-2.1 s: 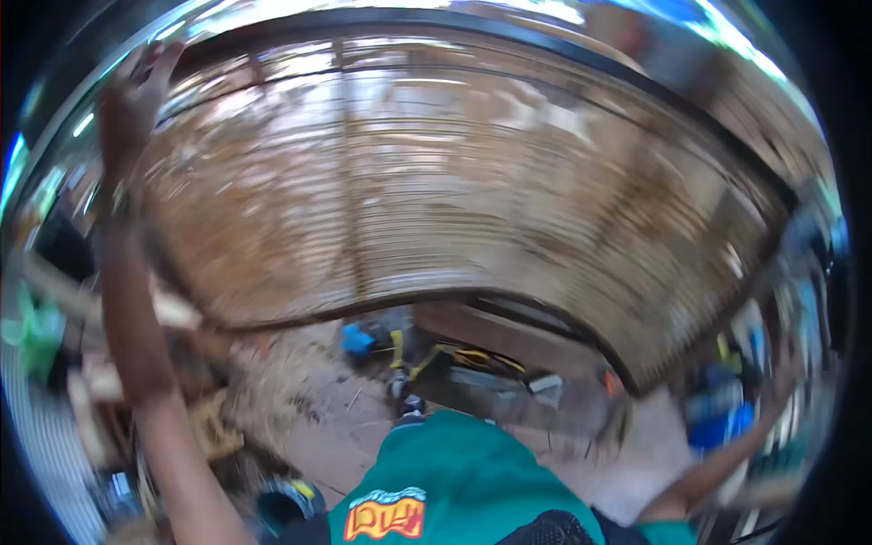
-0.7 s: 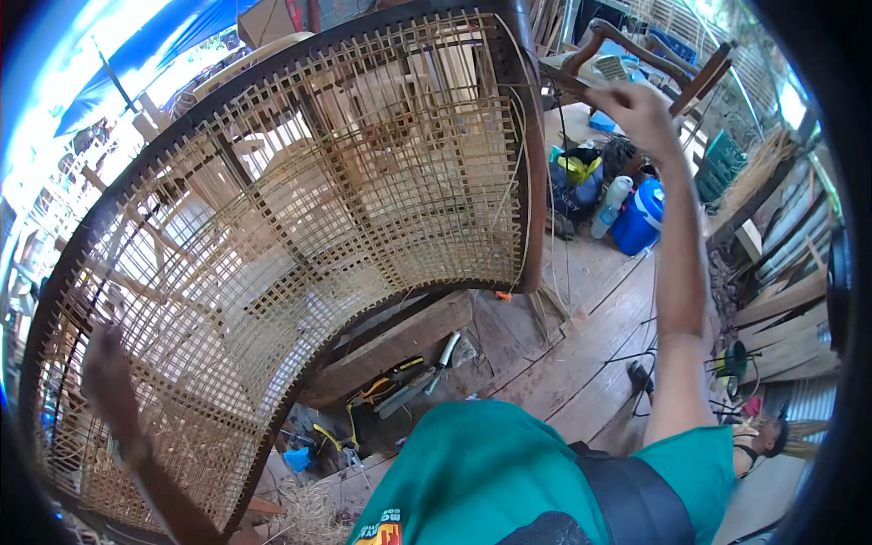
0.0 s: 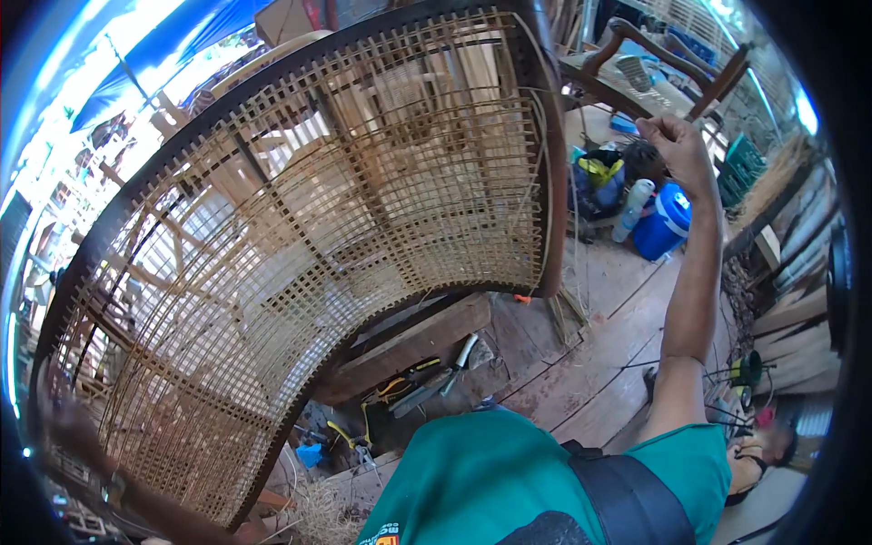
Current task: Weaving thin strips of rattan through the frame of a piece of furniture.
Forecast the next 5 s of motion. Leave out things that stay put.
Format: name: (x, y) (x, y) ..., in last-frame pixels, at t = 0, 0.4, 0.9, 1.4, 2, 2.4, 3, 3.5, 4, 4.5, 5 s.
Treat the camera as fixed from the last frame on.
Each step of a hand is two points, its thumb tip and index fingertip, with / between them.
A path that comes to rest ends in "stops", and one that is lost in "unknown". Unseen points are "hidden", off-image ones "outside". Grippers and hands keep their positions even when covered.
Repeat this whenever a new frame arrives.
thin rattan strip: (634, 120) (749, 220) (801, 259) hidden (803, 241) (682, 108) (680, 100) (637, 74) (563, 57) (559, 110) (549, 127)
small metal clipper: hidden (303, 166) (347, 140) (332, 147) (284, 169) (248, 187) (160, 243) (532, 82) (480, 79) (457, 91) (467, 107)
right hand: (604, 122)/(608, 133) (745, 263)/(742, 263) (775, 312)/(773, 308) (790, 298)/(791, 294) (782, 256)/(784, 250) (691, 133)/(690, 125) (692, 118)/(691, 113) (669, 119)/(663, 101) (639, 116)/(639, 108) (570, 69)/(574, 60) (565, 67)/(565, 60)

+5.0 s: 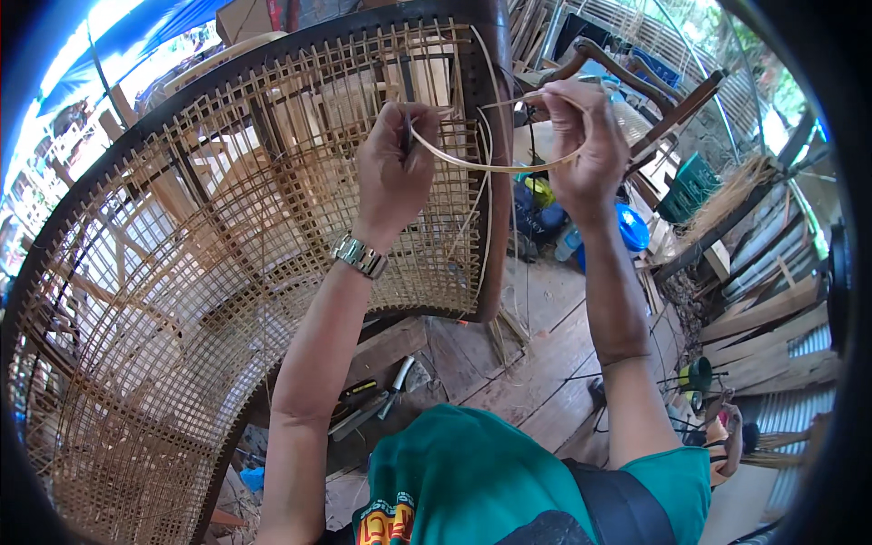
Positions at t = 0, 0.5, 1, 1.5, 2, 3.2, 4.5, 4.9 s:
thin rattan strip: (497, 169) (491, 185) (452, 182) (466, 157) (448, 143) (500, 161) (430, 97) (381, 105)
small metal clipper: (407, 138) (401, 142) (388, 133) (391, 130) (387, 122) (468, 112) (385, 123) (300, 146)
left hand: (404, 125)/(405, 121) (403, 133)/(402, 129) (394, 121)/(395, 118) (394, 118)/(398, 112) (392, 109)/(395, 104) (467, 94)/(463, 89) (387, 121)/(363, 115) (291, 150)/(274, 154)
right hand: (527, 100)/(528, 92) (510, 106)/(515, 98) (461, 126)/(457, 114) (453, 121)/(459, 113) (450, 131)/(451, 104) (455, 89)/(440, 74) (471, 110)/(458, 91) (466, 115)/(452, 88)

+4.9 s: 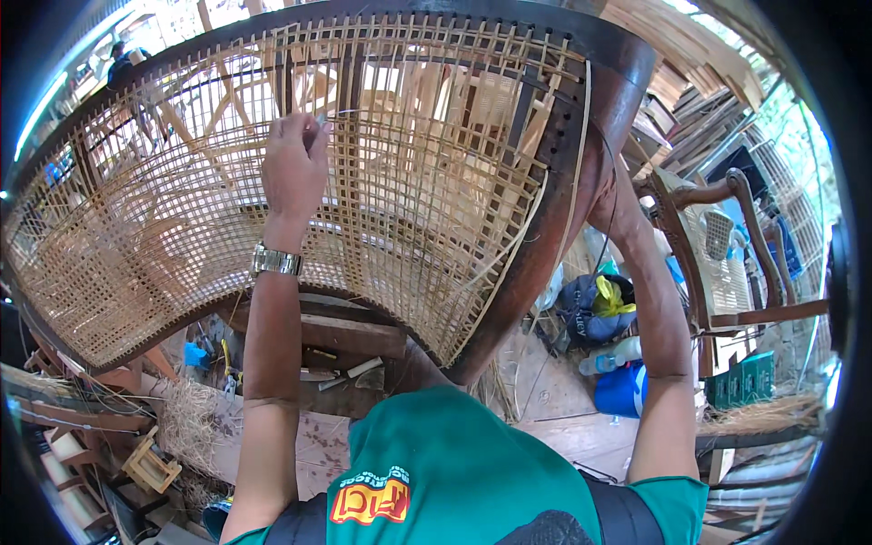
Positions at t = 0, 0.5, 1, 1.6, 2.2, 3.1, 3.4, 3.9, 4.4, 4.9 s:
thin rattan strip: (429, 124) (516, 157) (529, 175) (647, 260) (649, 254) (622, 239) (612, 242) (595, 236) (571, 267) (453, 296)
small metal clipper: (317, 128) (485, 137) (488, 180) (512, 202) (493, 196) (493, 189) (482, 196) (487, 190) (438, 195) (371, 327)
left hand: (302, 129)/(288, 125) (419, 135)/(445, 122) (456, 182)/(488, 170) (496, 197)/(512, 182) (472, 194)/(484, 174) (476, 179)/(480, 156) (464, 174)/(476, 152) (469, 184)/(475, 164) (450, 212)/(446, 183) (368, 338)/(369, 331)
right hand: (538, 191)/(539, 148) (537, 186)/(537, 158) (567, 208)/(557, 197) (658, 282)/(657, 288) (649, 264)/(649, 269) (619, 236)/(619, 238) (618, 228)/(620, 230) (596, 242)/(599, 242) (589, 267)/(592, 265) (562, 235)/(561, 227)

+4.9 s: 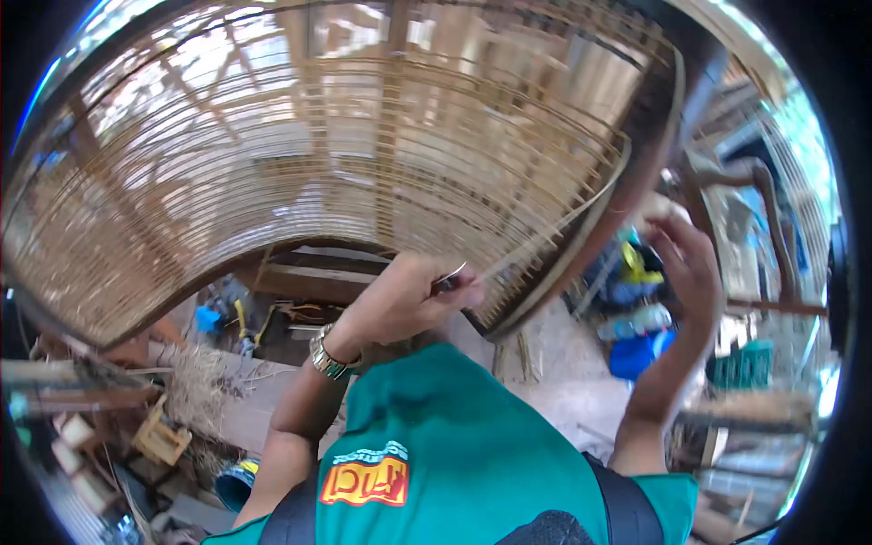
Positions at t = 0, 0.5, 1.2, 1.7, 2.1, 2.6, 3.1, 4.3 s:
thin rattan strip: (525, 248) (389, 71) (403, 76) (270, 201) (220, 271) stops
small metal clipper: (451, 278) hidden hidden hidden hidden hidden hidden (350, 295)
green-handled knife: hidden hidden hidden hidden (304, 294) (304, 294) hidden (322, 362)
left hand: (449, 291)/(447, 283) (323, 97)/(307, 95) (333, 62)/(315, 70) (295, 57)/(281, 62) (239, 227)/(235, 220) (275, 341)/(275, 336) (232, 324)/(230, 319) (334, 311)/(353, 315)
right hand: (633, 199)/(629, 191) (654, 178)/(643, 157) (666, 195)/(660, 187) (590, 178)/(574, 162) (651, 279)/(639, 277) (458, 414)/(468, 405) (455, 460)/(456, 462) (340, 352)/(339, 311)

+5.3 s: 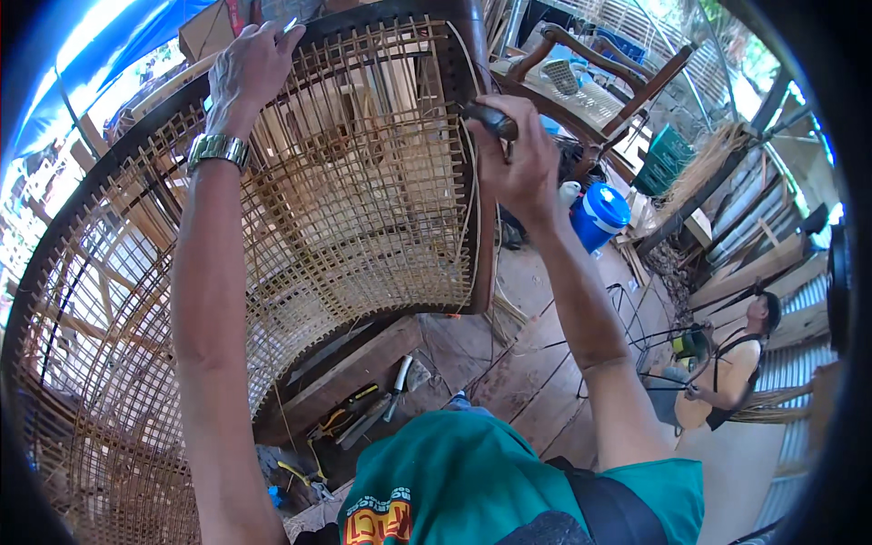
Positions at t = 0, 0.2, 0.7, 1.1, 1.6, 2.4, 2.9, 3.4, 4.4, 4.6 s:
small metal clipper: (290, 27) (283, 33) (287, 34) (249, 87) hidden hidden hidden hidden hidden hidden
green-handled knife: hidden hidden hidden (480, 277) (425, 222) (511, 174) (474, 190) (419, 216) (409, 73) (403, 65)
left hand: (276, 30)/(246, 39) (272, 35)/(246, 41) (294, 35)/(270, 42) (252, 74)/(275, 103) (261, 179)/(235, 169) (265, 154)/(236, 191) (257, 162)/(241, 177) (220, 176)/(214, 193) (199, 191)/(204, 201) (196, 194)/(201, 208)
right hand: (447, 123)/(471, 101) (433, 134)/(458, 97) (427, 68)/(439, 89) (424, 278)/(429, 250) (394, 252)/(390, 256) (432, 173)/(446, 165) (451, 177)/(450, 167) (401, 247)/(411, 243) (384, 87)/(393, 76) (375, 85)/(385, 74)

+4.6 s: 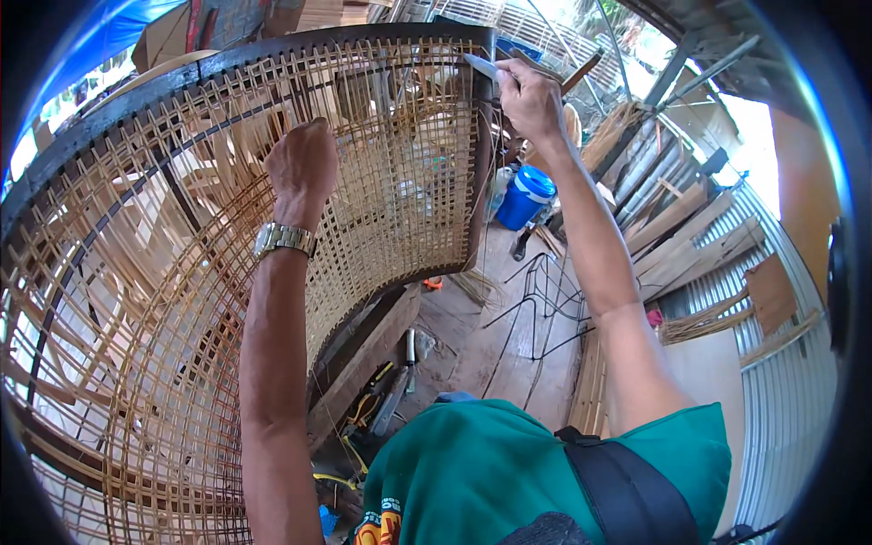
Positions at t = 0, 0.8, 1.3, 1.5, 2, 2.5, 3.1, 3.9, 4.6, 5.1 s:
thin rattan strip: (322, 414) (322, 414) (322, 414) (322, 414) (285, 473) (242, 541) (294, 527) (377, 539) hidden hidden
green-handled knife: (486, 68) (447, 101) (469, 102) (461, 111) (388, 350) (387, 363) hidden hidden hidden hidden
left hand: (292, 136)/(293, 151) (304, 132)/(293, 143) (307, 126)/(294, 143) (309, 129)/(294, 145) (216, 271)/(222, 297) outside outside (478, 535)/(465, 537) (462, 522)/(464, 527) (490, 417)/(480, 415)
right hand: (474, 77)/(471, 71) (427, 105)/(426, 99) (456, 107)/(453, 100) (455, 119)/(451, 112) (360, 356)/(360, 354) (376, 364)/(361, 362) (451, 358)/(427, 339) (477, 342)/(471, 331) (444, 365)/(440, 365) (496, 409)/(488, 405)

